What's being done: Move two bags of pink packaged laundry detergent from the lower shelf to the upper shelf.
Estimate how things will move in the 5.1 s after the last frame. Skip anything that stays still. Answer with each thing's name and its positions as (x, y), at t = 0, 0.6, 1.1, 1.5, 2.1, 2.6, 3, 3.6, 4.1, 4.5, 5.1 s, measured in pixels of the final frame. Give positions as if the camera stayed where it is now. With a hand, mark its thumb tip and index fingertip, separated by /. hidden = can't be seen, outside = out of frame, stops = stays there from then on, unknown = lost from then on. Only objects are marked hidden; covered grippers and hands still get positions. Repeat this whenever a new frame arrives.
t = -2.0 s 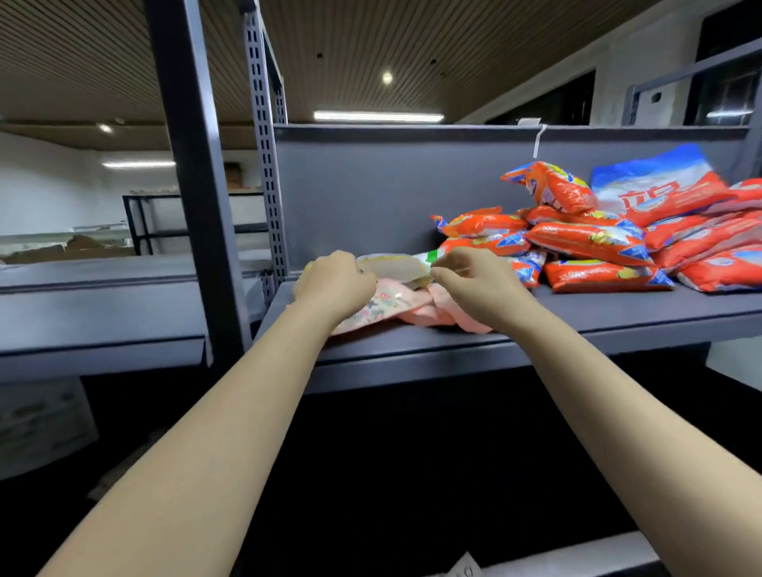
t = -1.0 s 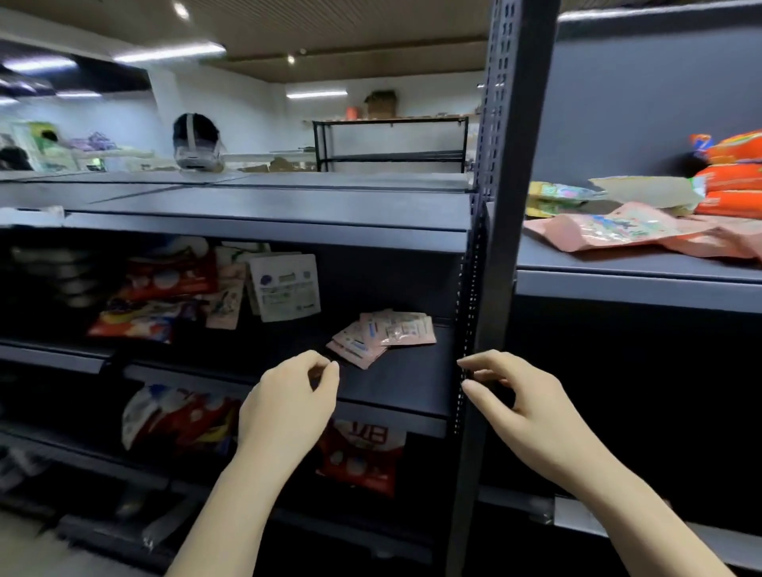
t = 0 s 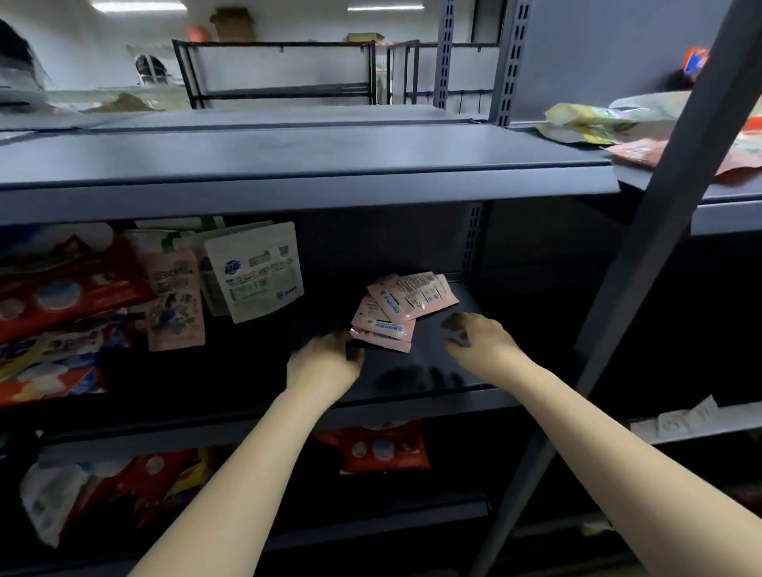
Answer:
pink detergent pouch: (414, 295) (409, 292) (421, 294) (440, 290) (599, 312) outside outside outside outside outside outside
pink detergent pouch: (380, 324) (389, 326) (393, 326) (373, 309) (517, 334) outside outside outside (709, 121) (755, 110) (719, 116)
left hand: (359, 342)/(352, 334) (386, 337)/(381, 304) (377, 323)/(387, 313) (380, 290)/(382, 289) (477, 280)/(481, 283) outside outside (741, 11)/(731, 2) (706, 130)/(681, 137) (760, 112)/(727, 107) outside/(734, 223)
right hand: (442, 337)/(441, 323) (414, 328)/(417, 284) (433, 307)/(425, 304) (462, 299)/(459, 297) (683, 305)/(671, 297) outside outside outside outside outside outside

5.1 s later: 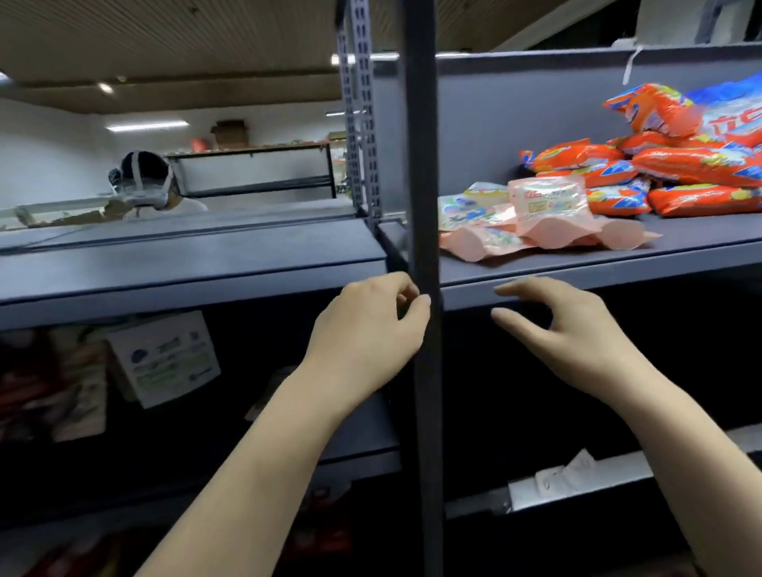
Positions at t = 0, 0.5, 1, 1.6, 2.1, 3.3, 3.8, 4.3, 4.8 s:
pink detergent pouch: (269, 395) (269, 395) (269, 395) (268, 391) (281, 388) (273, 375) (277, 383) (332, 376) (531, 328)
pink detergent pouch: (81, 399) (81, 399) (81, 399) (81, 399) (85, 386) (115, 398) (146, 408) (188, 396) (323, 333)
left hand: (427, 293)/(423, 304) (172, 439)/(181, 435) (105, 447)/(115, 444) (100, 415)/(92, 409) (80, 409)/(81, 410) (117, 398)/(118, 394) (145, 406)/(142, 406) (188, 391)/(189, 408) (311, 328)/(323, 317)
right hand: (493, 314)/(491, 293) (300, 436)/(305, 406) (232, 439)/(238, 415) (244, 419)/(255, 414) (242, 407)/(285, 395) (273, 359)/(275, 351) (275, 377)/(271, 383) (336, 372)/(330, 361) (545, 306)/(554, 294)

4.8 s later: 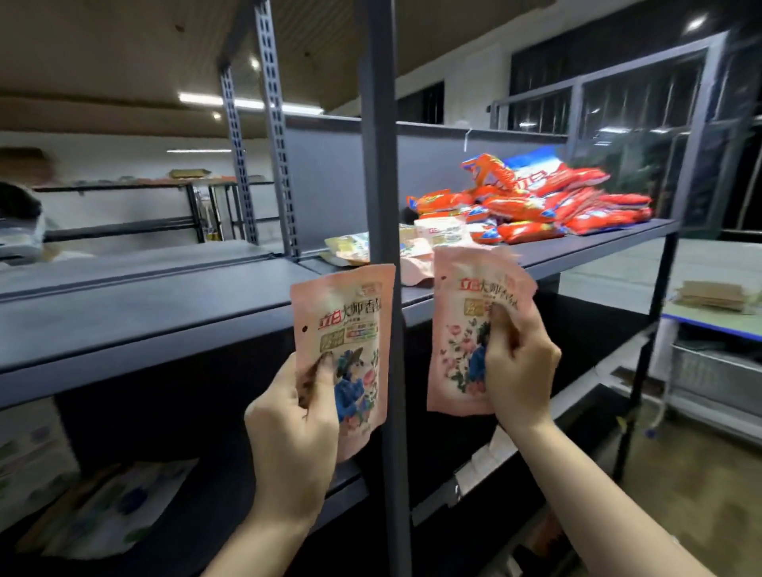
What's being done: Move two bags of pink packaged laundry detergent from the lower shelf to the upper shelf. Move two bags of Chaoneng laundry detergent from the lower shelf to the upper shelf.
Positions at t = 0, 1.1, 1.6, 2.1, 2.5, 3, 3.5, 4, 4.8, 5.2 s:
pink detergent pouch: (476, 331) (479, 250) (496, 251) hidden hidden hidden hidden hidden hidden hidden
pink detergent pouch: (346, 360) (449, 235) (442, 239) (435, 244) stops
white Chaoneng detergent pouch: (119, 508) (119, 508) (119, 508) (119, 508) (119, 508) (119, 508) (119, 508) (105, 512) (114, 454) (144, 480)
white Chaoneng detergent pouch: (30, 458) (30, 458) (30, 458) (30, 458) (30, 458) (30, 458) (30, 458) outside (31, 479) (39, 518)
left hand: (326, 360)/(339, 347) (447, 222)/(447, 222) (451, 242)/(437, 235) (414, 308)/(418, 322) (184, 471)/(194, 488) outside outside outside outside outside
right hand: (495, 310)/(495, 302) (491, 241)/(474, 235) (508, 244)/(493, 234) (452, 302)/(437, 285) (310, 436)/(291, 420) (189, 555)/(178, 522) (166, 551)/(161, 515) (168, 503)/(154, 462) (151, 420)/(154, 414) (165, 461)/(177, 431)

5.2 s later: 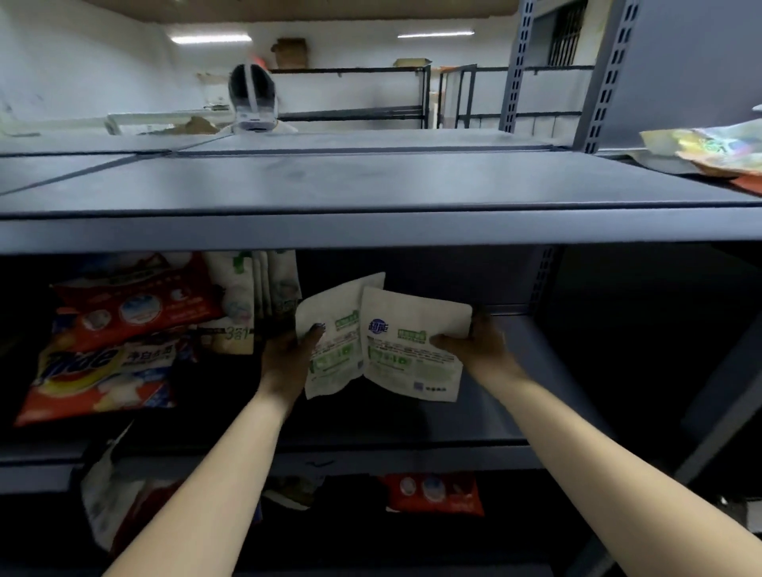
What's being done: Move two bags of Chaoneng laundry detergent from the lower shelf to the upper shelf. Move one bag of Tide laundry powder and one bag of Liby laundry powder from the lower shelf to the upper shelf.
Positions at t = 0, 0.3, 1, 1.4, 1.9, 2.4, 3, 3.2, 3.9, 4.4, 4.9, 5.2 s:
white Chaoneng detergent pouch: (413, 345) (425, 353) outside outside outside (761, 126) outside outside outside outside hidden hidden
white Chaoneng detergent pouch: (333, 338) (340, 362) (639, 360) outside outside outside outside outside outside outside hidden hidden
left hand: (320, 325)/(321, 321) (326, 338)/(328, 347) (739, 306)/outside outside outside outside outside outside outside (638, 383)/(606, 369) (303, 439)/(295, 421) (204, 413)/(201, 403)
right hand: (433, 337)/(443, 313) (463, 348)/(460, 346) outside outside outside outside outside outside outside outside (474, 416)/(453, 392) (378, 390)/(360, 370)

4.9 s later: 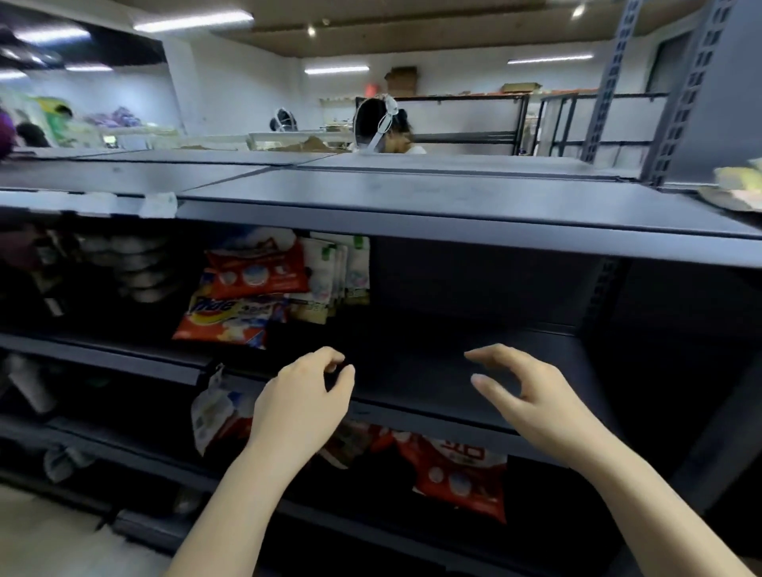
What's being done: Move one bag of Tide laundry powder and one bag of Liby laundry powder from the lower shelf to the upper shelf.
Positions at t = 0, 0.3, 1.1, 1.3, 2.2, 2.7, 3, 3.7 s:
orange Tide laundry powder bag: (229, 319) (229, 319) (229, 319) (235, 316) (232, 320) (223, 311) (231, 324) (288, 335)
red, white and blue Liby laundry powder bag: (255, 264) (255, 264) (255, 264) (255, 264) (245, 274) (287, 290) (328, 326) (460, 409)
left hand: (350, 360)/(346, 352) (291, 338)/(289, 334) (218, 315)/(204, 305) (225, 310)/(198, 298) (221, 311)/(196, 307) (222, 320)/(208, 307) (219, 328)/(207, 312) (268, 315)/(266, 332)
right hand: (473, 372)/(461, 352) (409, 349)/(399, 333) (296, 309)/(305, 297) (286, 297)/(302, 289) (255, 286)/(271, 269) (315, 304)/(317, 296) (367, 348)/(361, 349) (545, 542)/(532, 495)

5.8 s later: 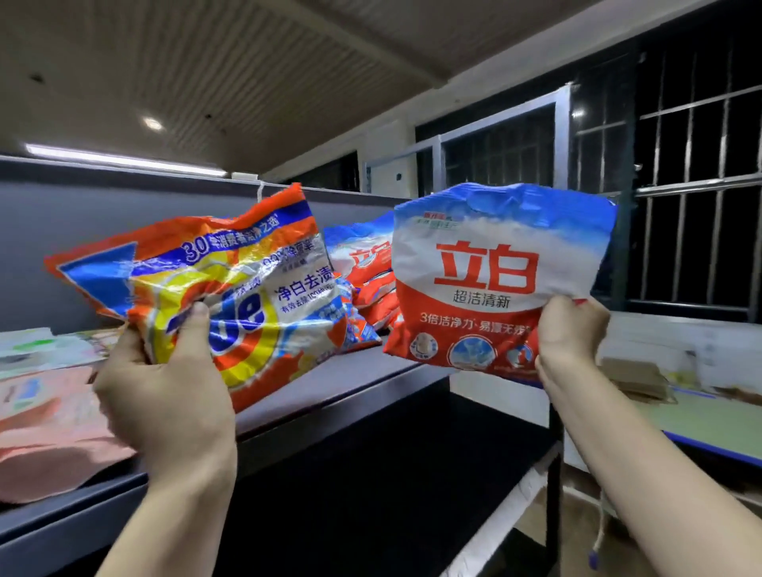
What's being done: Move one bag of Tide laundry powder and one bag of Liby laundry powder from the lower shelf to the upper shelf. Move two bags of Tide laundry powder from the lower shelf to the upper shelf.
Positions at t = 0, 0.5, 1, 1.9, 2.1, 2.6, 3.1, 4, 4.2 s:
orange Tide laundry powder bag: hidden hidden (332, 195) (322, 241) (328, 241) (329, 248) (329, 248) hidden hidden

